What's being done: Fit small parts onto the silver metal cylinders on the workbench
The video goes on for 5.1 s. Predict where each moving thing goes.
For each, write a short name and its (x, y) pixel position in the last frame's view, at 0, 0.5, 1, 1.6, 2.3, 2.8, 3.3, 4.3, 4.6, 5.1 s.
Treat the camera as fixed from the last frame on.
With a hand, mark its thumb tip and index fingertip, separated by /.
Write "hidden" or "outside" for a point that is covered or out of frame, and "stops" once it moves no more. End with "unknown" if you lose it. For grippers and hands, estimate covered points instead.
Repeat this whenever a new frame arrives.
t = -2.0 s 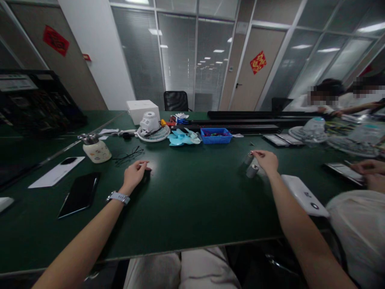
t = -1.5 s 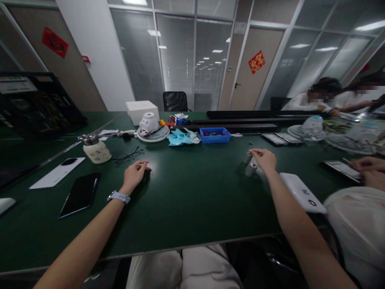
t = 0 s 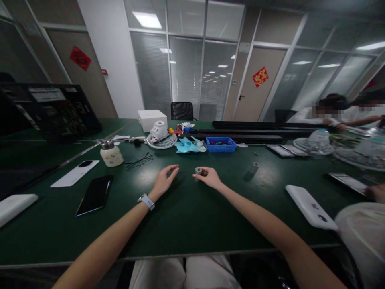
silver metal cylinder: (200, 171) (180, 177) (197, 175) (256, 176) (255, 177) (255, 177) (255, 177) (255, 169) (257, 169) (256, 173)
small dark metal part: hidden hidden hidden (167, 176) (167, 177) (259, 165) (258, 172) hidden hidden hidden
left hand: (176, 169)/(177, 166) (178, 169)/(177, 164) (170, 176)/(170, 169) (155, 166)/(159, 168) (152, 174)/(158, 171) (153, 175)/(159, 174) (153, 175)/(158, 174) (154, 176)/(159, 176) stops
right hand: (195, 177)/(195, 170) (175, 183)/(176, 177) (193, 181)/(194, 173) (250, 178)/(259, 167) (168, 177)/(169, 177) (260, 167)/(259, 166) (259, 173)/(258, 172) (254, 170)/(263, 164) (252, 170)/(257, 168) (253, 175)/(254, 171)

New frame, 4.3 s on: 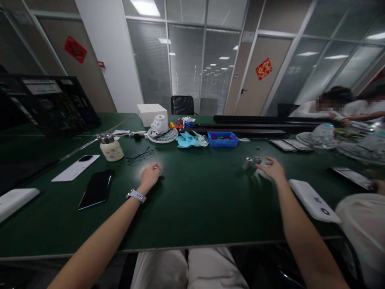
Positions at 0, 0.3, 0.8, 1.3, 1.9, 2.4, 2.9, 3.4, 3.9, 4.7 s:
silver metal cylinder: (257, 163) (259, 163) (259, 167) (182, 165) (176, 169) (175, 169) (211, 170) (258, 170) stops
small dark metal part: hidden hidden hidden hidden hidden hidden (163, 172) (163, 172) (163, 172) (224, 156)
left hand: (155, 170)/(161, 171) (155, 171)/(161, 171) (156, 171)/(162, 171) (165, 164)/(170, 162) (173, 163)/(174, 163) (164, 167)/(165, 169) (155, 165)/(159, 171) stops
right hand: (257, 164)/(265, 158) (254, 164)/(259, 162) (255, 169)/(257, 165) (177, 173)/(178, 164) (171, 176)/(173, 167) (172, 176)/(174, 168) (210, 168)/(207, 168) (253, 170)/(256, 166) (196, 172)/(192, 167) (226, 159)/(224, 158)

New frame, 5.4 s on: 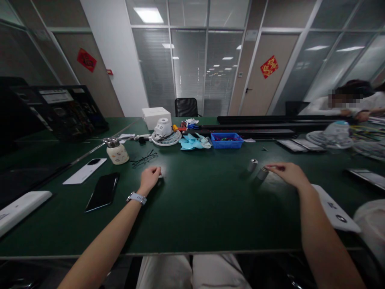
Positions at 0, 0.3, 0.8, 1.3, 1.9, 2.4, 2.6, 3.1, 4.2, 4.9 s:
silver metal cylinder: (252, 165) (252, 165) (233, 160) (179, 170) (177, 172) (179, 174) (194, 174) (249, 153) (258, 167) (258, 167)
small dark metal part: (265, 167) hidden hidden hidden hidden (163, 173) (163, 173) (163, 173) (164, 174) (257, 155)
left hand: (160, 168)/(161, 175) (160, 168)/(161, 175) (164, 167)/(165, 174) (176, 170)/(176, 165) (166, 170)/(164, 164) (159, 165)/(159, 163) (160, 166)/(160, 163) (160, 166)/(160, 165) (154, 167)/(157, 165) (157, 169)/(161, 166)
right hand: (268, 167)/(268, 167) (258, 165)/(263, 156) (227, 167)/(229, 157) (174, 176)/(172, 164) (174, 178)/(173, 169) (175, 177)/(178, 169) (191, 175)/(191, 167) (240, 156)/(245, 150) (164, 176)/(166, 170) (258, 155)/(258, 153)

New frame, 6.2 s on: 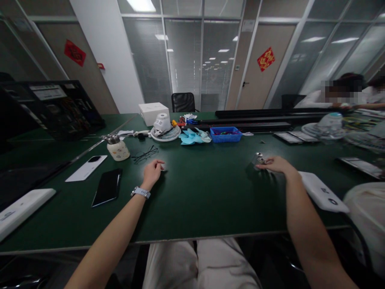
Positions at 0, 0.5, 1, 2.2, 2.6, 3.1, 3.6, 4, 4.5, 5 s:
silver metal cylinder: (260, 164) (210, 164) (174, 169) (198, 165) (229, 170) (263, 168) stops
small dark metal part: hidden hidden hidden hidden hidden hidden hidden (163, 170) (210, 156) (268, 159)
left hand: (159, 164)/(164, 163) (164, 163)/(167, 161) (173, 164)/(167, 151) (167, 167)/(164, 166) (166, 166)/(163, 165) (166, 166)/(163, 165) (161, 160)/(162, 162) (155, 159)/(159, 164) stops
right hand: (258, 165)/(262, 165) (209, 169)/(210, 166) (169, 174)/(173, 170) (198, 162)/(194, 164) (225, 164)/(221, 164) (256, 167)/(259, 164) (235, 174)/(237, 164) (162, 171)/(165, 166) (212, 159)/(210, 157) (270, 161)/(270, 160)

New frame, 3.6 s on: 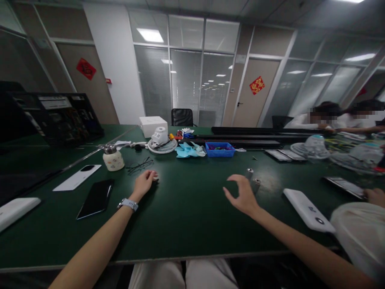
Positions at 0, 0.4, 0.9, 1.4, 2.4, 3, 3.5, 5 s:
silver metal cylinder: (256, 185) (256, 185) (256, 185) (256, 185) (254, 181) (256, 172) hidden (255, 173)
silver metal cylinder: (249, 173) (249, 173) (249, 173) (249, 173) (249, 173) (249, 173) (249, 173) (180, 181)
small dark metal part: hidden (157, 183) (204, 170) (259, 175) hidden hidden hidden hidden
left hand: (156, 172)/(156, 174) (150, 171)/(153, 175) (153, 172)/(155, 178) (152, 172)/(155, 177) (153, 173)/(156, 178) (154, 173)/(156, 178) (155, 173)/(157, 178) (166, 180)/(163, 172)
right hand: (227, 188)/(228, 179) (156, 184)/(159, 178) (205, 172)/(203, 171) (261, 177)/(261, 176) (257, 188)/(256, 178) (253, 176)/(259, 166) (245, 175)/(251, 171) (175, 190)/(178, 177)

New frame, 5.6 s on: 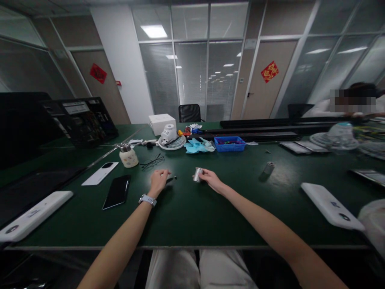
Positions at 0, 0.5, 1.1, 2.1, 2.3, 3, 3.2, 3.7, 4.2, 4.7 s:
silver metal cylinder: (269, 168) (269, 168) hidden hidden hidden hidden (271, 167) (238, 156) (189, 176) (189, 178)
silver metal cylinder: (198, 174) (247, 165) hidden (264, 173) stops
small dark metal part: (176, 178) (176, 178) (176, 178) (256, 158) (268, 166) hidden hidden hidden hidden hidden
left hand: (167, 171)/(171, 174) (169, 172)/(173, 176) (163, 170)/(167, 173) (163, 170)/(168, 173) (163, 170)/(167, 173) (164, 171)/(168, 173) (164, 171)/(168, 173) (169, 168)/(173, 169) (188, 175)/(190, 172) (187, 171)/(185, 168)
right hand: (197, 174)/(195, 169) (239, 168)/(243, 161) (241, 163)/(245, 155) (257, 159)/(256, 157) (270, 167)/(270, 166) (273, 164)/(274, 160) (268, 170)/(270, 161) (237, 157)/(241, 149) (185, 182)/(186, 175) (185, 183)/(185, 174)

